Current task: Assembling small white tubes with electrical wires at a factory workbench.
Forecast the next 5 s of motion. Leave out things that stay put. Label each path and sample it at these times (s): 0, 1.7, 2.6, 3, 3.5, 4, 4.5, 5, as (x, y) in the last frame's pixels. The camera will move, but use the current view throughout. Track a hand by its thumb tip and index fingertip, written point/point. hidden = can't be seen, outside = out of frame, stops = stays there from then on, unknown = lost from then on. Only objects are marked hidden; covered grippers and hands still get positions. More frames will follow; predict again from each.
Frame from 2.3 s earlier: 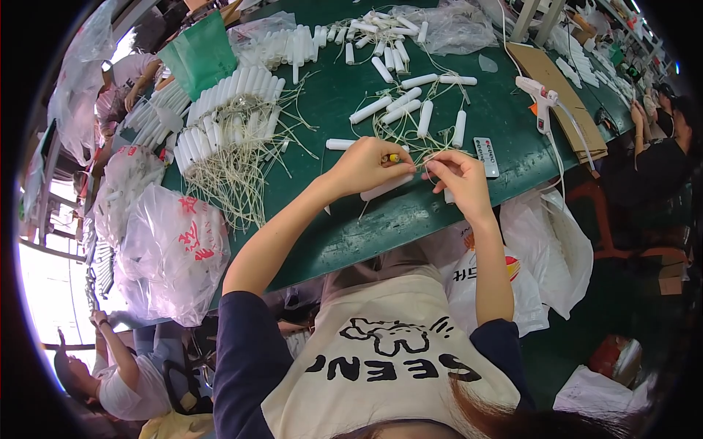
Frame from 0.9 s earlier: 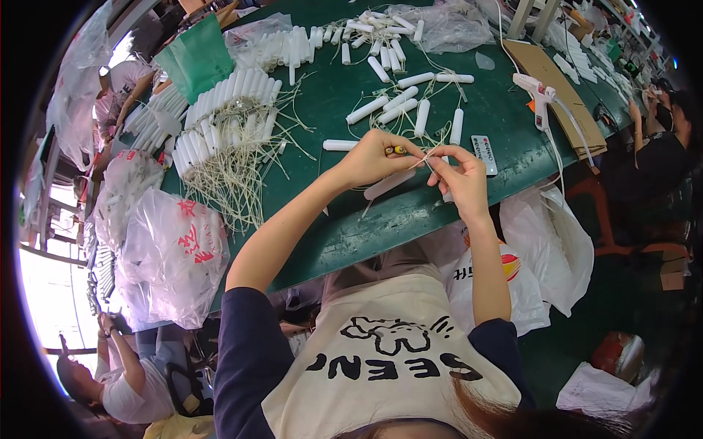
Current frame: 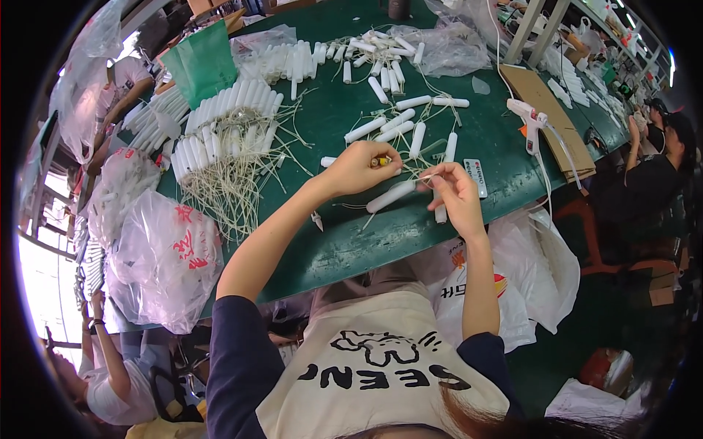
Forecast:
white tube with wires: (392, 196) (369, 257) (383, 281) (378, 270) (378, 269) (369, 269) (368, 268) (392, 256)
pair of yellow and black batteries: (380, 161) (322, 272) (333, 256) (354, 264) (348, 263) (343, 263) hidden hidden
thin brass rod with white tip: (316, 218) (316, 218) (316, 218) (316, 218) (316, 218) (316, 218) (320, 219) (341, 229)
left hand: (397, 169)/(396, 168) (357, 290)/(360, 287) (323, 255)/(333, 225) (344, 265)/(360, 236) (347, 256)/(368, 219) (339, 246)/(359, 214) (327, 188)/(313, 181) (322, 194)/(319, 195)
right hand: (434, 177)/(429, 175) (410, 252)/(415, 236) (387, 298)/(383, 281) (379, 289)/(376, 273) (374, 283)/(372, 267) (371, 284)/(367, 268) (371, 281)/(370, 266) (390, 271)/(386, 257)

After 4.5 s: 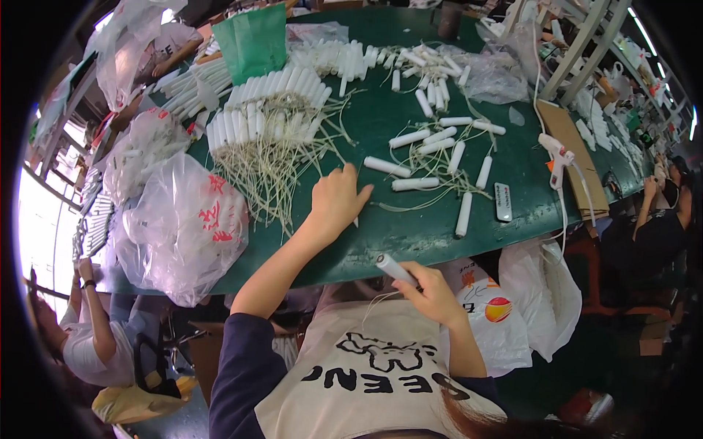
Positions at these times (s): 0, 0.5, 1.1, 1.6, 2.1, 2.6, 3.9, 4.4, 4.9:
white tube with wires: (395, 270) (421, 262) (431, 261) (427, 263) (426, 264) (426, 273) (426, 267) (428, 272) (432, 266)
thin brass rod with white tip: (355, 215) (380, 228) (424, 251) (419, 254) (415, 261) (415, 268) (415, 263) (416, 265) (421, 258)
small remote control: (503, 202) (503, 202) (503, 202) (503, 202) (503, 202) (502, 199) (507, 245) (517, 196) (519, 205)
left hand: (367, 187)/(353, 177) (366, 190)/(361, 191) (425, 250)/(428, 244) (422, 256)/(436, 264) (422, 261)/(429, 268) (422, 269)/(427, 275) (422, 261)/(429, 268) (420, 268)/(427, 275) (425, 262)/(433, 269)
right hand: (397, 283)/(397, 268) (417, 276)/(415, 262) (426, 273)/(424, 259) (424, 276)/(422, 264) (509, 207)/(512, 202) (495, 202)/(517, 195) (514, 225)/(506, 242) (519, 187)/(526, 192) (488, 217)/(489, 197)

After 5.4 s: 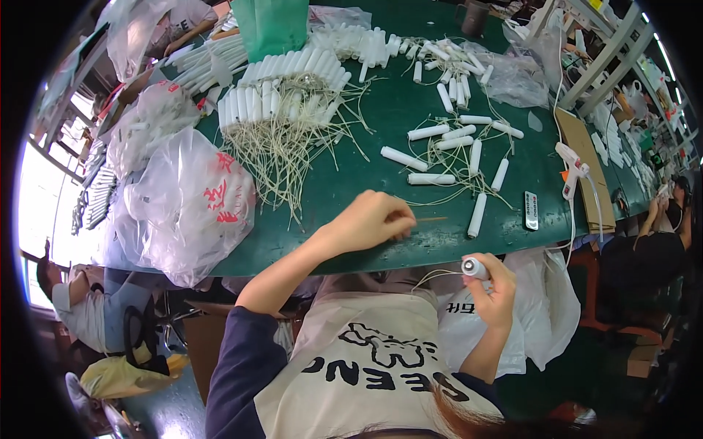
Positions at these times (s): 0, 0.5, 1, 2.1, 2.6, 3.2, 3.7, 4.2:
white tube with wires: (475, 269) (453, 259) (454, 259) (279, 281) (110, 298) (100, 202) hidden hidden
thin brass rod with white tip: (417, 219) (386, 216) stops
left hand: (414, 224)/(415, 225) (439, 222)/(438, 230) (426, 226)/(421, 255) (287, 309)/(288, 272) (86, 328)/(89, 280) (118, 199)/(107, 199) (184, 209)/(174, 222) (181, 175)/(176, 164)
right hand: (465, 274)/(465, 262) (470, 266)/(467, 247) (467, 263)/(460, 245) (417, 317)/(432, 265) (408, 283)/(412, 273) (425, 271)/(426, 268) (427, 267)/(428, 266) (423, 271)/(425, 268)

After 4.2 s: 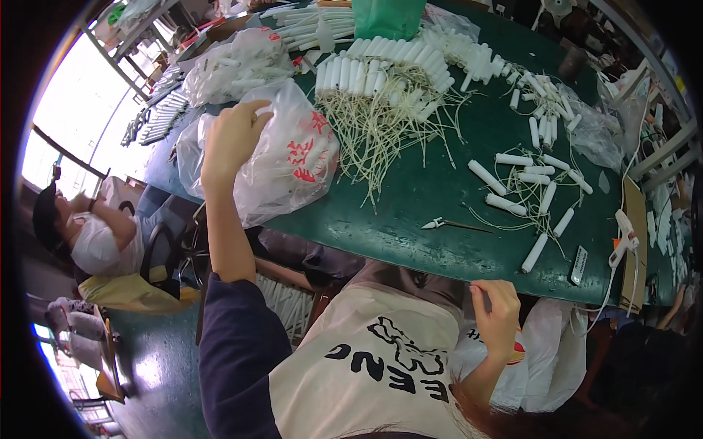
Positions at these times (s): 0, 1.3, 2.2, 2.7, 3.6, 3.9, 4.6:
left hand: (272, 118)/(269, 106) (445, 199)/(458, 183) (437, 197)/(446, 183) (343, 182)/(349, 167) (240, 104)/(221, 68) (230, 93)/(222, 56) (244, 159)/(246, 154)
right hand: (475, 288)/(478, 286) (501, 276)/(501, 270) (501, 278)/(502, 273) (510, 276)/(508, 272) (491, 269)/(491, 264) (488, 269)/(486, 264) (456, 281)/(452, 276)

